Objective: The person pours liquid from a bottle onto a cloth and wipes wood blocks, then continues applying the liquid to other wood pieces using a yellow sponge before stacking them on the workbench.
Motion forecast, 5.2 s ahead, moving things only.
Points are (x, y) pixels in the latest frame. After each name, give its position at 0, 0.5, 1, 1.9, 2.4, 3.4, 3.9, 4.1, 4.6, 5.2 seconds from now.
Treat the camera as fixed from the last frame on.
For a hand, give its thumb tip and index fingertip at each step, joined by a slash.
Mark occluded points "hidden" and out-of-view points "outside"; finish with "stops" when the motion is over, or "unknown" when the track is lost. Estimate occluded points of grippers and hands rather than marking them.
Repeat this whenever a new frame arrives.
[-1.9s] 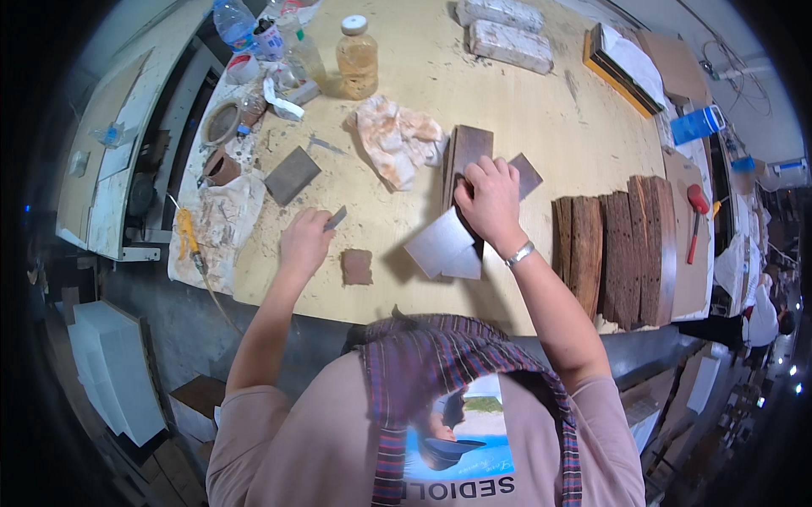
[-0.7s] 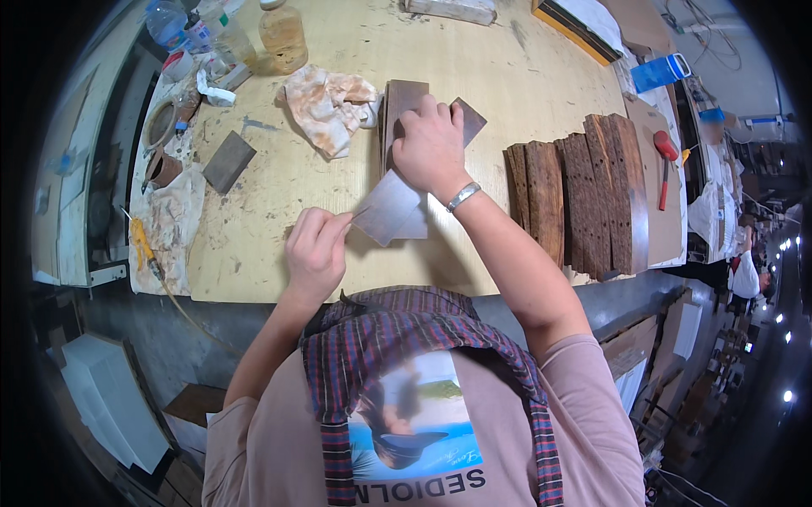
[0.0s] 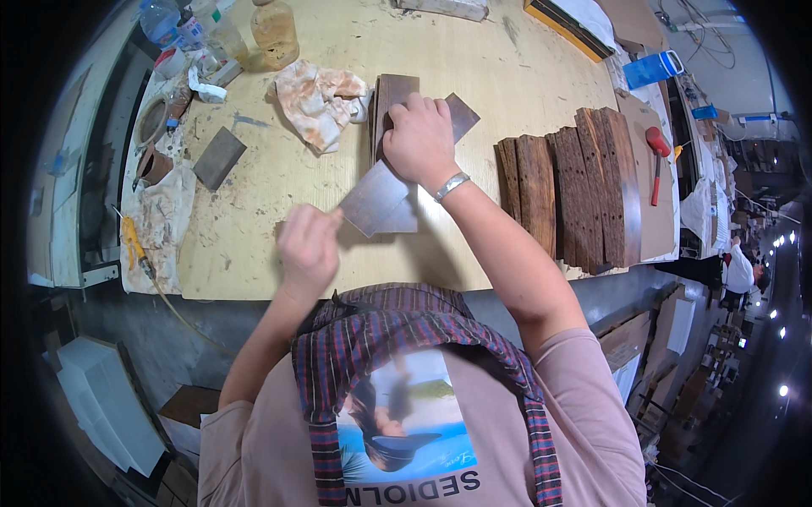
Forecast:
dark brown wooden plank: (409, 165) (408, 165) (407, 163) (420, 142) (452, 152) (459, 121) (479, 126) (483, 129) (474, 130) (440, 134)
stained yellow sponge: (292, 240) (292, 240) (292, 240) (292, 240) (299, 233) (345, 180) (402, 260) (361, 192) (342, 192) (193, 200)
thin metal blade: (343, 213) (320, 199) (298, 187) (321, 174) stops
left hand: (337, 227)/(341, 220) (355, 247)/(362, 240) (296, 203)/(297, 190) (356, 239)/(356, 226) (313, 248)/(282, 228) (335, 198)/(321, 182) (399, 262)/(389, 222) (379, 223)/(361, 184) (344, 212)/(333, 178) (201, 209)/(189, 196)
right hand: (396, 128)/(397, 124) (394, 127)/(397, 122) (394, 126)/(399, 121) (453, 143)/(401, 138) (469, 139)/(431, 136) (472, 112)/(433, 105) (498, 115)/(451, 107) (500, 116)/(452, 108) (495, 118)/(455, 108) (436, 131)/(426, 129)

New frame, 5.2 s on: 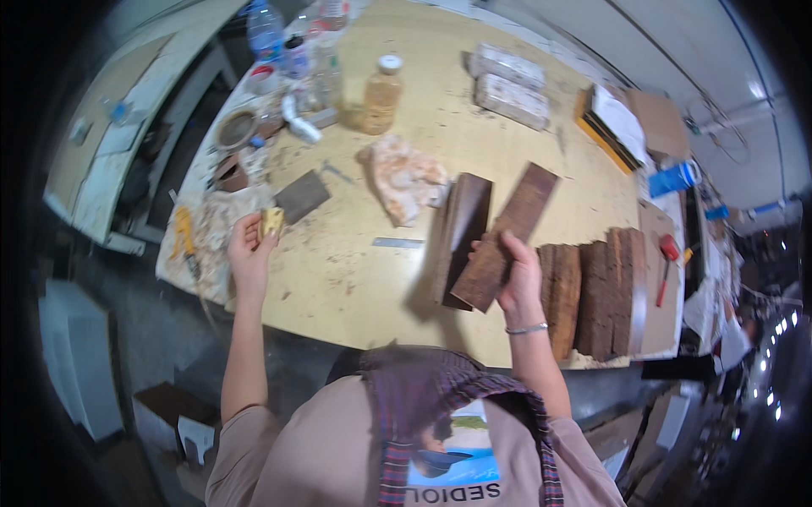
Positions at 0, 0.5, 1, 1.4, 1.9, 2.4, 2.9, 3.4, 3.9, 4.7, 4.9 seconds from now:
dark brown wooden plank: (507, 237) (468, 239) (472, 221) stops
stained yellow sponge: (272, 223) (381, 238) (369, 234) (302, 185) (259, 179) (268, 174) (253, 165) (237, 172) (237, 170) (251, 181) (254, 183)
left hand: (275, 234)/(267, 217) (356, 232)/(375, 234) (332, 240)/(342, 239) (219, 185)/(219, 187) (226, 175)/(225, 176) (222, 173)/(222, 175) (204, 182)/(200, 185) (216, 202)/(218, 199) (217, 196)/(218, 198) (220, 188)/(223, 190) (217, 200)/(219, 196)
right hand: (506, 234)/(496, 230) (478, 238)/(487, 223) (384, 242)/(372, 212) (318, 188)/(310, 170) (275, 180)/(272, 176) (283, 174)/(280, 173) (270, 166)/(263, 164) (255, 170)/(246, 169) (255, 172)/(245, 167) (272, 182)/(261, 179) (276, 187)/(262, 184)

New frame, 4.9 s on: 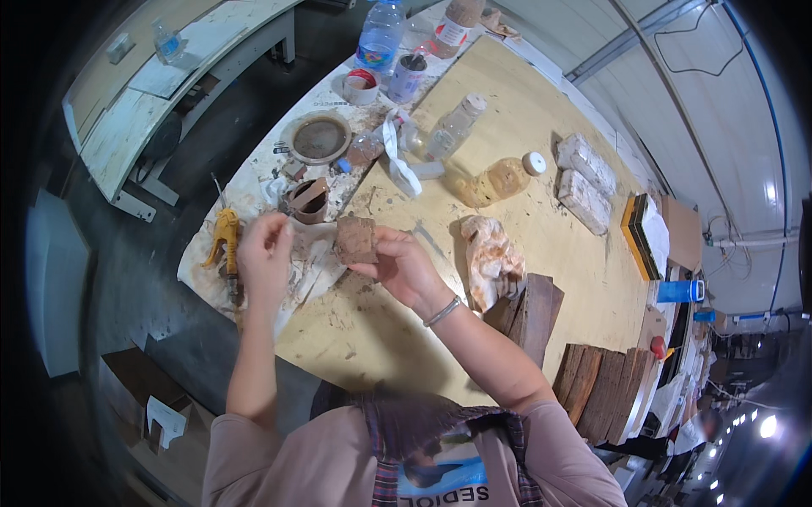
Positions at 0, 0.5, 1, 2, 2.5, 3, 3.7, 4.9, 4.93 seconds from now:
dark brown wooden plank: (533, 319) (533, 319) (522, 327) (589, 347) (588, 348) (598, 355) (600, 357) (586, 352) (585, 351)
stained yellow sponge: (357, 240) (385, 289) (452, 323) (473, 319) (508, 350) (563, 412) (548, 392) stops
left hand: (288, 228)/(289, 221) (357, 288)/(376, 266) (424, 292)/(440, 291) (442, 297)/(455, 288) (481, 341)/(484, 310) (537, 408)/(570, 398) (523, 391)/(552, 378) (520, 385)/(546, 365) (521, 390)/(547, 370)
right hand: (372, 244)/(355, 234) (426, 296)/(429, 284) (508, 348)/(531, 341) (595, 362)/(596, 346) (603, 352)/(590, 344) (615, 360)/(602, 349) (617, 362)/(605, 350) (601, 355)/(587, 345) (599, 355)/(584, 345)

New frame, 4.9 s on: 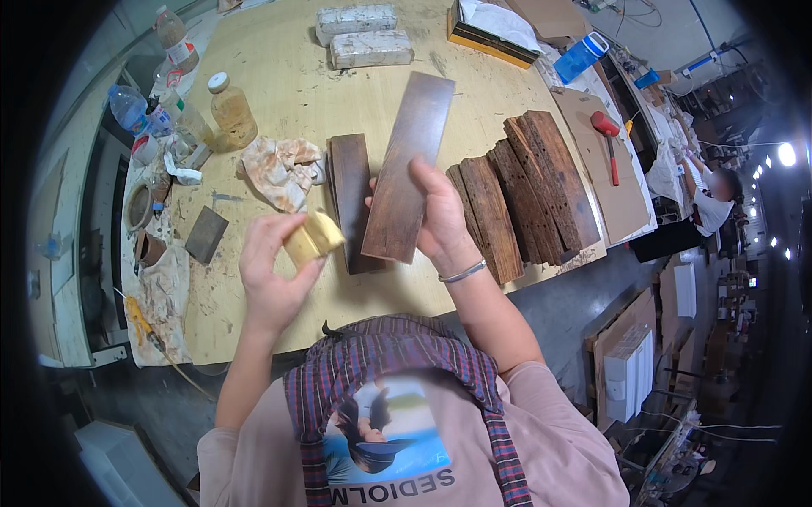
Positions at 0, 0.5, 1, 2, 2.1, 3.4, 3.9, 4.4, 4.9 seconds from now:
dark brown wooden plank: (409, 166) (380, 195) (363, 219) (396, 220) (397, 220) (410, 189) (411, 150) (415, 162) (375, 178)
stained yellow sponge: (313, 240) (326, 224) (267, 142) (371, 193) (373, 195) (184, 276) stops
stained white cloth: (280, 170) (280, 170) (280, 170) (280, 170) (280, 170) (288, 172) (378, 236) (335, 232) (388, 227)
left hand: (317, 261)/(306, 221) (329, 250)/(323, 207) (284, 162)/(267, 132) (374, 209)/(366, 171) (370, 202)/(360, 163) (288, 175)/(282, 147) (359, 241)/(381, 240) (345, 254)/(343, 239) (363, 222)/(374, 206)
right hand: (417, 157)/(391, 161) (380, 187)/(367, 176) (366, 224)/(351, 205) (377, 205)/(365, 232) (375, 206)/(365, 234) (426, 165)/(405, 164) (430, 129)/(409, 133) (437, 131)/(416, 136) (401, 155)/(364, 167)

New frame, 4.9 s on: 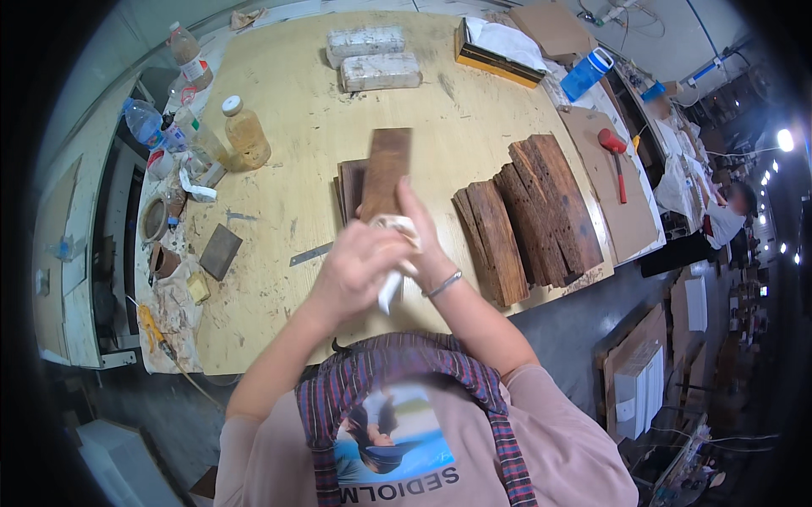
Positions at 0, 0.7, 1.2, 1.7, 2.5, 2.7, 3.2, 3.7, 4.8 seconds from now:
dark brown wooden plank: (384, 203) (374, 253) (362, 226) (375, 161) (334, 262) (337, 240) (355, 241) (404, 201) (391, 267)
stained white cloth: (395, 253) (335, 175) (348, 197) (342, 271) (278, 228) (254, 212) (292, 194) (341, 256) (328, 212)
left hand: (372, 246)/(383, 232) (320, 158)/(325, 138) (364, 215)/(359, 207) (384, 263)/(377, 254) (286, 201)/(282, 186) (245, 186)/(246, 174) (303, 174)/(299, 151) (360, 269)/(359, 234) (342, 182)/(345, 168)
right hand: (409, 180)/(374, 191) (372, 216)/(350, 237) (392, 184)/(365, 195) (389, 113)/(374, 122) (328, 225)/(320, 230) (344, 216)/(332, 229) (356, 199)/(323, 213) (421, 168)/(385, 182) (394, 225)/(362, 247)

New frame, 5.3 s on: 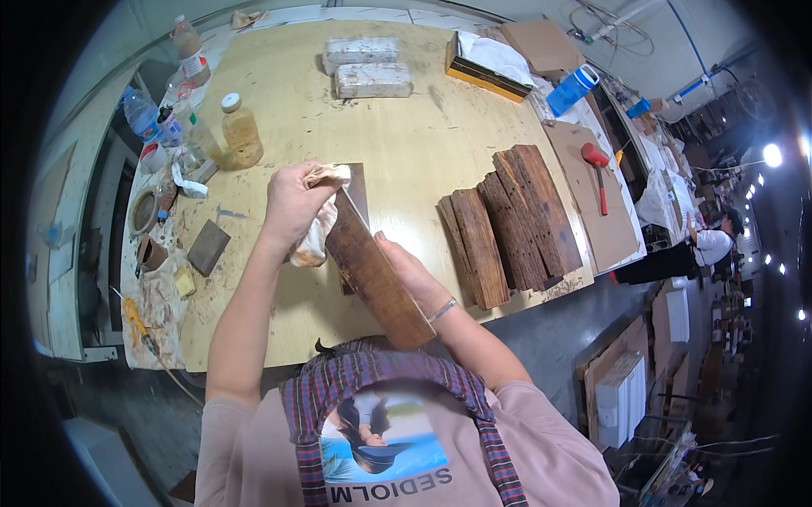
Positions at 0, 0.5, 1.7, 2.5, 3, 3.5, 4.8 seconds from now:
dark brown wooden plank: (377, 269) (474, 226) (476, 228) (481, 245) stops
dark brown wooden plank: (356, 215) (356, 215) (356, 215) (370, 233) (394, 233) (406, 230) (442, 209)
stained white cloth: (320, 210) (296, 238) (288, 276) (354, 294) (336, 239) (375, 243) (312, 272)
left hand: (334, 184)/(339, 173) (297, 212)/(299, 209) (293, 248)/(294, 241) (365, 265)/(364, 258) (357, 222)/(358, 202) (366, 268)/(386, 249) (294, 260)/(290, 249)
right hand: (380, 231)/(350, 252) (467, 228)/(483, 214) (460, 268)/(490, 238) (408, 272)/(407, 246) (420, 239)/(379, 240) (425, 231)/(393, 236) (465, 212)/(421, 213)

